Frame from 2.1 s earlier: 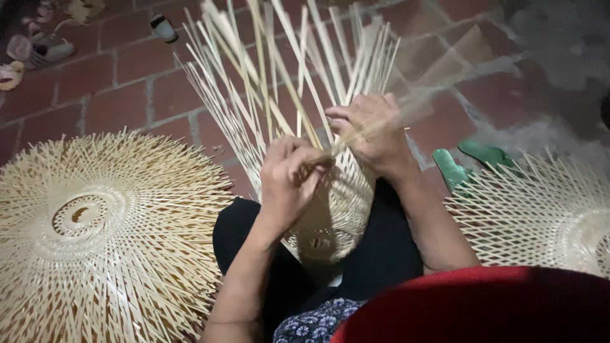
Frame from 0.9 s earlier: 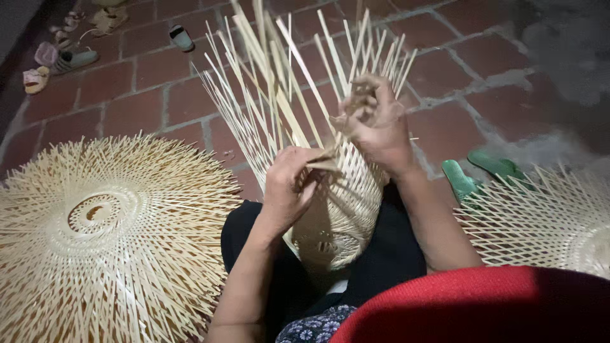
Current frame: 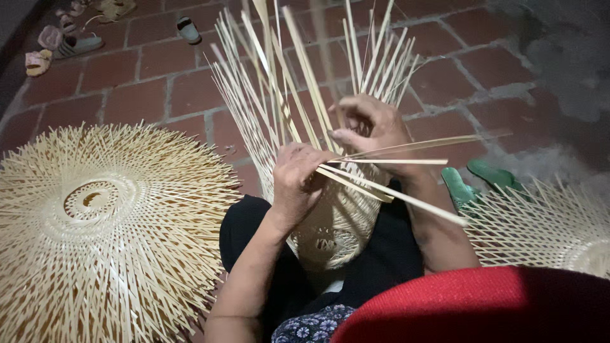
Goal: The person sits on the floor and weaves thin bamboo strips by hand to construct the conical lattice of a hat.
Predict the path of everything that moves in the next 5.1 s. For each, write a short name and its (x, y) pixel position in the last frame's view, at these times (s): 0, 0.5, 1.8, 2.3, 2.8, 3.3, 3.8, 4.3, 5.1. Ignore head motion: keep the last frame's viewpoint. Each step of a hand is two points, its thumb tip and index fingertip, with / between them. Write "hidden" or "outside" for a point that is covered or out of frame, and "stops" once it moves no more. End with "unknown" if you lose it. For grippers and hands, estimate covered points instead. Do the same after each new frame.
left hand: (341, 166)/(339, 157) (335, 162)/(330, 154) (334, 161)/(327, 147) (328, 165)/(326, 156) (325, 166)/(327, 158) (326, 160)/(314, 156) (319, 169)/(314, 157) (320, 163)/(311, 158) (305, 177)/(313, 159)
right hand: (334, 136)/(337, 120) (344, 145)/(344, 137) (361, 93)/(379, 67) (331, 121)/(333, 109) (316, 140)/(317, 128) (332, 129)/(338, 120) (322, 127)/(328, 112) (322, 127)/(321, 116) (314, 124)/(324, 121)

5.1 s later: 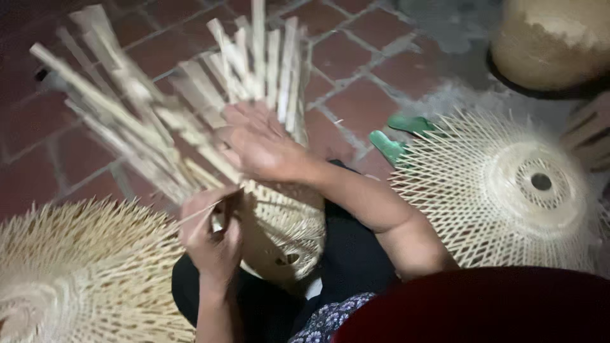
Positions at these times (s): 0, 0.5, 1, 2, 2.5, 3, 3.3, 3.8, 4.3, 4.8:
partly woven bamboo hat: (267, 198) (256, 206) (251, 205) (248, 205) (238, 199) (251, 208) (252, 206) (255, 208) stops
left hand: (232, 210)/(232, 191) (238, 193)/(228, 185) (228, 186)/(220, 187) (221, 180)/(213, 180) (188, 178)/(184, 181) (234, 192)/(221, 178) (239, 195)/(220, 180) (242, 191)/(225, 175) (266, 186)/(235, 166) (260, 189)/(244, 182)
right hand: (223, 150)/(234, 143) (221, 167)/(238, 152) (231, 157)/(232, 146) (225, 148)/(239, 148) (242, 137)/(251, 142) (277, 132)/(278, 136) (272, 129)/(275, 136) (266, 137)/(265, 122) (281, 154)/(277, 139) (269, 165)/(259, 150)

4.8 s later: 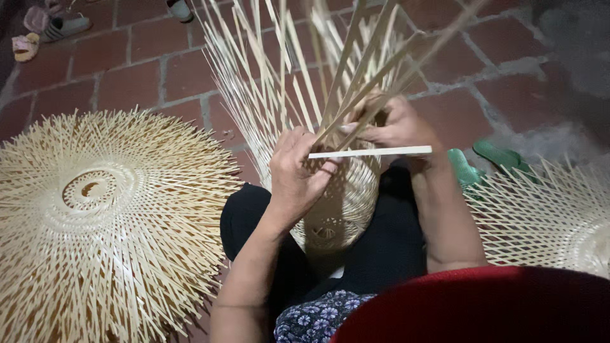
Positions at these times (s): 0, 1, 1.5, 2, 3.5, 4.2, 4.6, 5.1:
partly woven bamboo hat: (330, 175) (325, 174) (326, 173) (323, 174) (330, 172) (320, 171) (316, 166) (315, 175)
left hand: (338, 157)/(325, 146) (331, 156)/(331, 147) (326, 153)/(319, 143) (326, 156)/(320, 146) (310, 154)/(311, 145) (292, 134)/(279, 116) (282, 137)/(275, 137) (312, 137)/(303, 140)
right hand: (353, 136)/(347, 120) (339, 128)/(335, 113) (362, 121)/(357, 112) (336, 115)/(335, 110) (306, 129)/(313, 114) (321, 110)/(331, 107) (328, 100)/(339, 108) (362, 99)/(361, 109)

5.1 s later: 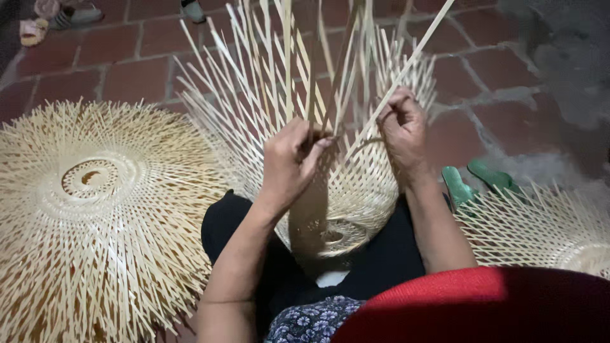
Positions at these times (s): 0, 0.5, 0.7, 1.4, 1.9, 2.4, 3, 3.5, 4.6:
partly woven bamboo hat: (330, 173) (337, 176) (340, 176) (344, 177) (341, 176) stops
left hand: (331, 137)/(322, 139) (345, 147)/(333, 140) (345, 147)/(337, 136) (360, 155)/(352, 150) (356, 156)/(350, 148) (353, 143)/(342, 134) (344, 149)/(340, 147) (344, 153)/(340, 148) (348, 152)/(336, 147)
right hand: (379, 106)/(377, 115) (377, 119)/(376, 116) (370, 118)/(373, 103) (354, 130)/(353, 122) (358, 135)/(362, 131) (367, 122)/(372, 117) (365, 126)/(367, 118) (346, 141)/(350, 129) (370, 96)/(378, 76)

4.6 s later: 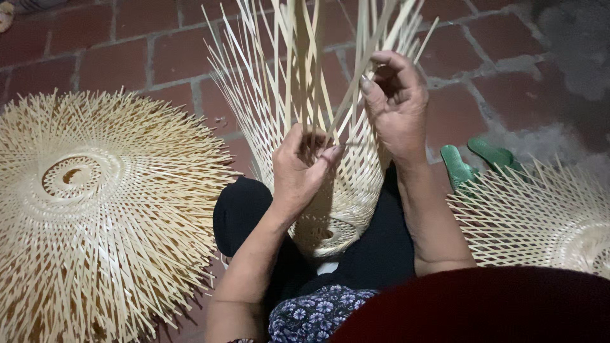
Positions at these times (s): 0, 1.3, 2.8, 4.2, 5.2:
left hand: (338, 147)/(324, 142) (334, 145)/(325, 141) (341, 139)/(338, 133) (338, 144)/(333, 133) (330, 152)/(326, 141)
right hand: (361, 84)/(369, 59) (378, 82)/(386, 84) (361, 123)/(363, 111) (354, 112)/(364, 95) (328, 117)/(328, 106)

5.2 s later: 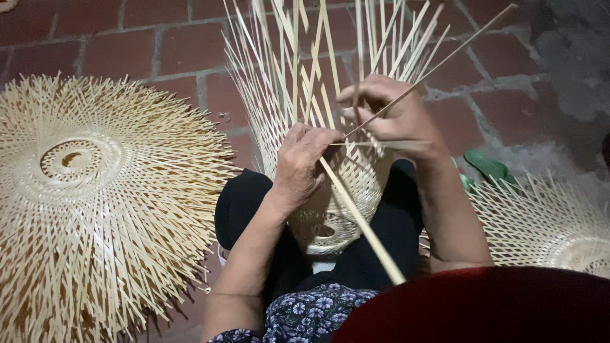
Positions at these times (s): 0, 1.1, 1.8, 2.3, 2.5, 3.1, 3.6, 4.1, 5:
partly woven bamboo hat: (334, 168) (327, 165) (323, 152) (320, 142) (314, 137) (313, 134) (318, 130) (313, 137) (309, 137)
left hand: (342, 148)/(340, 137) (312, 122)/(298, 108) (319, 125)/(317, 115) (317, 122)/(313, 113) (315, 120)/(304, 110) (305, 116)/(302, 105) (306, 113)/(298, 106) stops
right hand: (344, 114)/(344, 103) (355, 95)/(361, 88) (327, 107)/(326, 99) (316, 106)/(326, 103) (334, 92)/(338, 85) (311, 81)/(313, 75) (320, 85)/(321, 82) (307, 80)/(311, 72) (290, 98)/(298, 87)

